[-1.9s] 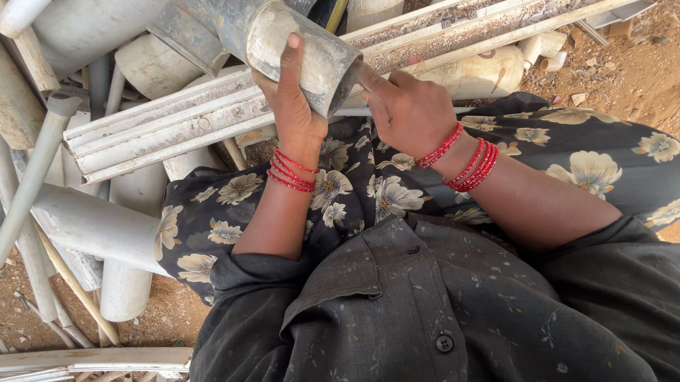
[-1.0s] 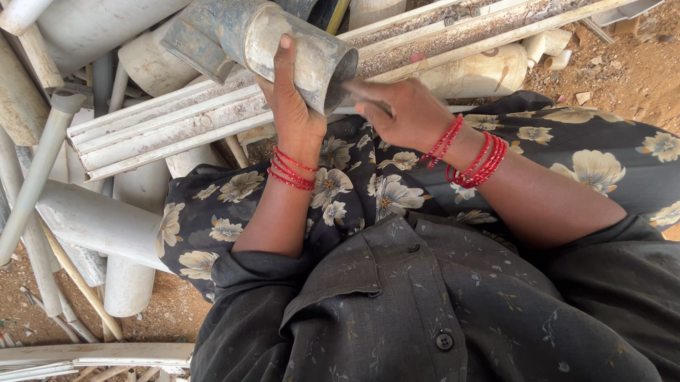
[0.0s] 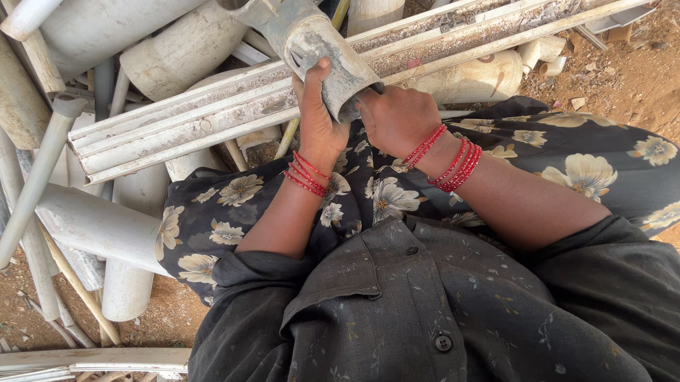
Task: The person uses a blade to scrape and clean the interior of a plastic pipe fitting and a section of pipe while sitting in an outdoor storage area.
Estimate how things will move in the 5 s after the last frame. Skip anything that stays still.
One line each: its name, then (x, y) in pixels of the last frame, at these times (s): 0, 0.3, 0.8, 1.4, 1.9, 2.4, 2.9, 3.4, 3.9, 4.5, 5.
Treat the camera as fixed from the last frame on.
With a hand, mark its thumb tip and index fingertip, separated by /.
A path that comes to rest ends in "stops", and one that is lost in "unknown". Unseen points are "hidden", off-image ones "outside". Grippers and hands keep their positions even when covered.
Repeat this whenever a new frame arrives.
grey plastic tee pipe fitting with pipe stub: (301, 37) (287, 32) (271, 25) (250, 43) (282, 27) (227, 27) (259, 24) (274, 21) (277, 25) (283, 30) (257, 34)
small knife with brown handle: (361, 103) (358, 113) (349, 106) outside (351, 65) (388, 28) (366, 82) (373, 77) (370, 80) (357, 99) (367, 67)
left hand: (321, 64)/(311, 49) (320, 70)/(298, 48) (307, 68)/(293, 43) (325, 46)/(294, 30) (329, 45)/(298, 20) (265, 40)/(247, 11) (279, 32)/(277, 24) (290, 19)/(278, 22) (294, 22)/(285, 30) (290, 52)/(314, 23) (278, 37)/(260, 28)
right hand: (362, 113)/(364, 102) (355, 112)/(353, 119) (352, 112)/(343, 107) outside (358, 65)/(354, 28) (387, 61)/(390, 24) (363, 96)/(354, 71) (365, 85)/(361, 61) (359, 87)/(350, 71) (353, 109)/(345, 83) (377, 92)/(375, 77)

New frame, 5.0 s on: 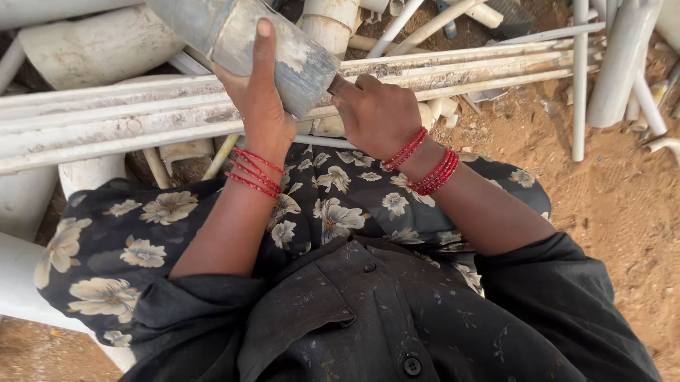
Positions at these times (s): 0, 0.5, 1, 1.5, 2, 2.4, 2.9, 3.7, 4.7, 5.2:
grey plastic tee pipe fitting with pipe stub: (234, 32) (245, 44) (241, 47) (234, 47) (230, 49) (233, 48) (229, 52) (227, 57) (256, 58) (301, 51)
small knife with brown handle: (338, 85) (338, 115) (344, 136) (350, 113) (346, 114) (335, 139) (349, 131) (346, 115) (335, 125) (323, 130)
left hand: (266, 37)/(232, 29) (259, 59)/(271, 47) (249, 61)/(264, 49) (246, 62)/(257, 49) (244, 67)/(254, 52) (248, 64)/(258, 49) (242, 65)/(254, 49) (244, 68)/(259, 51) (265, 71)/(280, 64) (270, 62)/(300, 56)
right hand: (345, 109)/(343, 95) (338, 127)/(341, 115) (350, 156)/(332, 119) (359, 130)/(348, 99) (360, 132)/(351, 106) (346, 157)/(329, 129) (355, 147)/(338, 115) (357, 135)/(346, 103) (333, 137)/(329, 117) (333, 136)/(314, 120)

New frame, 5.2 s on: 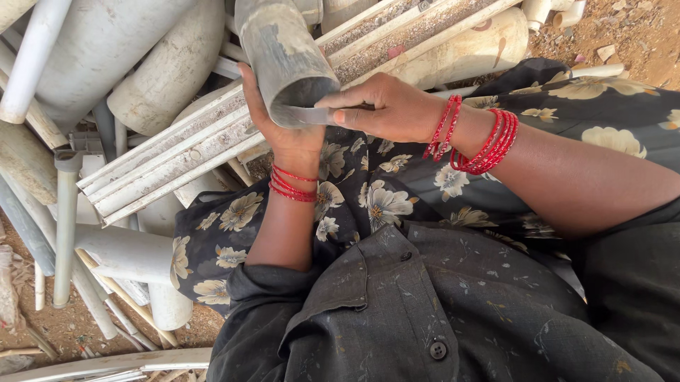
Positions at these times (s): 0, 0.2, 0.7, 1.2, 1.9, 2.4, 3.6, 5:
grey plastic tee pipe fitting with pipe stub: (274, 37) (260, 39) (257, 43) (266, 44) (278, 46) (278, 44) (194, 20) (290, 54)
small knife with brown handle: (324, 115) (336, 75) (332, 89) (330, 86) (340, 102) hidden outside outside
left hand: (242, 69)/(280, 38) (251, 58)/(271, 36) (265, 62)/(281, 44) (263, 57)/(290, 39) (288, 60)/(292, 43) (312, 81)/(286, 43) (305, 45)/(225, 1) (282, 63)/(275, 16)
right hand: (333, 120)/(314, 105) (362, 100)/(339, 67) (339, 112)/(335, 80) (349, 105)/(323, 70) (362, 128)/(346, 96) (351, 109)/(336, 81) outside outside

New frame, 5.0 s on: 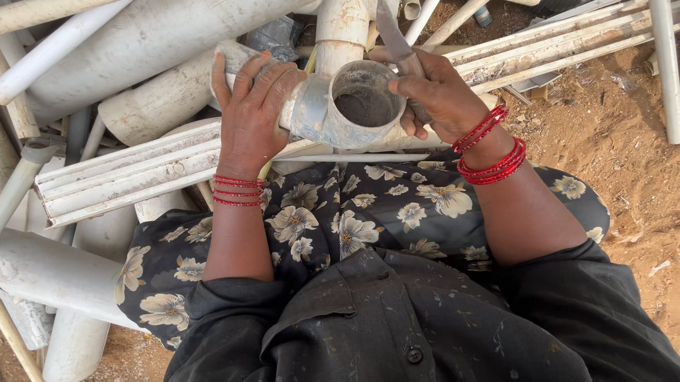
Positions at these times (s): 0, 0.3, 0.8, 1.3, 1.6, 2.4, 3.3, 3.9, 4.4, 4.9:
grey plastic tee pipe fitting with pipe stub: (308, 104) (302, 67) (254, 78) (294, 84) (300, 90) (286, 89) (291, 91) (285, 78) (282, 83) (263, 89)
small knife with brown handle: (405, 58) (415, 58) (360, 108) (329, 136) (338, 124) (348, 118) (336, 122) (331, 112) (326, 141) (314, 138)
left hand: (293, 112)/(303, 75) (239, 83)/(235, 58) (231, 85)/(254, 68) (285, 92)/(298, 77) (290, 98)/(299, 79) (276, 93)/(287, 79) (275, 98)/(292, 86) (275, 99)/(291, 84) (273, 105)/(292, 85) (253, 111)/(279, 80)
right hand: (397, 79)/(379, 56) (379, 101)/(381, 73) (365, 140)/(364, 109) (329, 143)/(324, 127) (333, 130)/(332, 115) (349, 130)/(341, 104) (348, 143)/(338, 107) (336, 131)/(334, 101) (334, 154)/(326, 127) (345, 144)/(321, 137)

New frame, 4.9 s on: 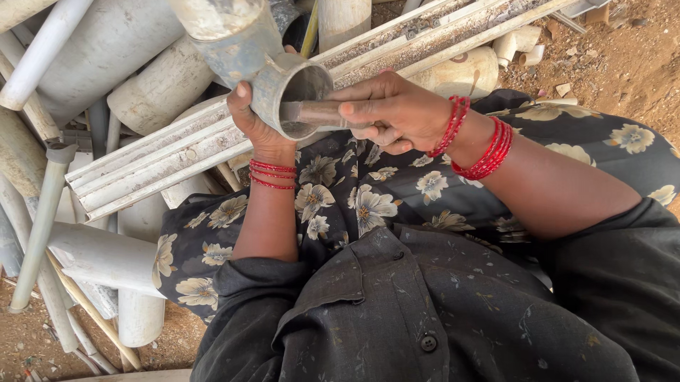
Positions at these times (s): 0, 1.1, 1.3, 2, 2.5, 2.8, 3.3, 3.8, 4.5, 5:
grey plastic tee pipe fitting with pipe stub: (253, 58) (276, 55) (293, 53) (310, 53) (325, 26) (334, 10) (261, 47) (119, 12) outside hidden
small knife with brown handle: (310, 111) (316, 99) (338, 103) (341, 104) (386, 17) outside outside outside (414, 7) (307, 114)
left hand: (244, 85)/(272, 46) (254, 73)/(276, 27) (281, 67)/(255, 25) (289, 61)/(254, 32) unknown
right hand: (345, 116)/(319, 109) (347, 119)/(315, 107) (355, 122)/(336, 86) (348, 112)/(332, 83) (409, 33)/(407, 4) outside outside outside outside (342, 132)/(328, 109)

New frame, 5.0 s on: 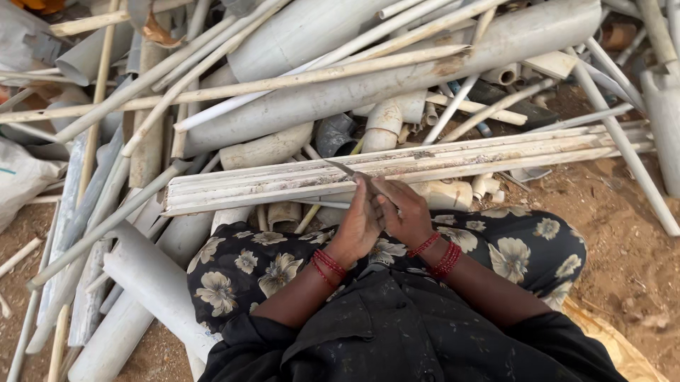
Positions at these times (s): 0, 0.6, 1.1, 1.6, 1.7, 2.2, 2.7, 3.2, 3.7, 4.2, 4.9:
small knife with brown handle: (359, 177) (258, 192) (173, 224) (178, 281) (180, 279) (188, 234) (193, 204) (218, 189) (243, 175) (268, 160) (352, 218)
left hand: (358, 181)/(387, 180) (272, 180)/(273, 181) (184, 207)/(191, 216) (203, 270)/(188, 265) (205, 268)/(194, 266) (212, 241)/(198, 243) (212, 211)/(202, 220) (290, 226)/(284, 220) (245, 202)/(237, 193) (278, 165)/(274, 161) (342, 228)/(340, 225)
right hand: (382, 196)/(378, 177) (528, 236)/(562, 220) (580, 226)/(582, 224) (592, 161)/(590, 161) (589, 153)/(589, 154) (618, 153)/(617, 156) (617, 170)/(609, 171) (408, 238)/(415, 226) (444, 225)/(448, 221) (376, 239)/(374, 226) (375, 213)/(387, 221)

